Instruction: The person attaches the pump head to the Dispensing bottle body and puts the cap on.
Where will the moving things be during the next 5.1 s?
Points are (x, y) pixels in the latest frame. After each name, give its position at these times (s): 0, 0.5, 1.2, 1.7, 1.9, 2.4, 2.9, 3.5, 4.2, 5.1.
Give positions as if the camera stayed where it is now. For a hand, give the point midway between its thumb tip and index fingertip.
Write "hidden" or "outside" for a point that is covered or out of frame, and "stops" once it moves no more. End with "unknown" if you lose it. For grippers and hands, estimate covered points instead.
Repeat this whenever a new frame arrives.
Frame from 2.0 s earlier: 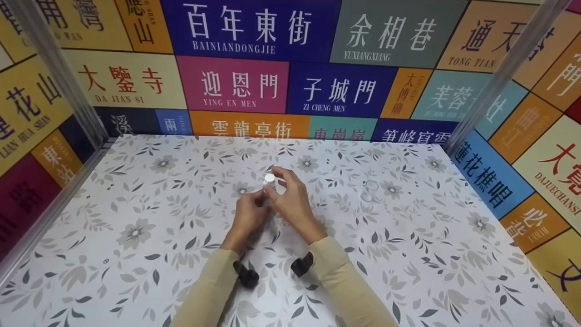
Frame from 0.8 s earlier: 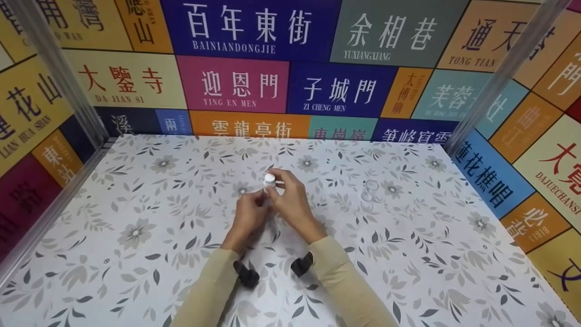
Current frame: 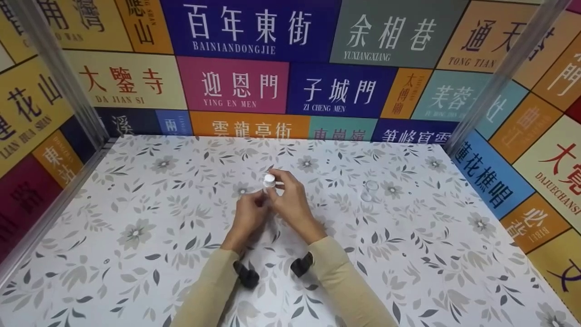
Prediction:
right hand: (274, 175) (274, 175) (274, 175) (274, 176) (274, 176) (276, 175) (297, 169) (334, 165) (364, 170) (375, 181)

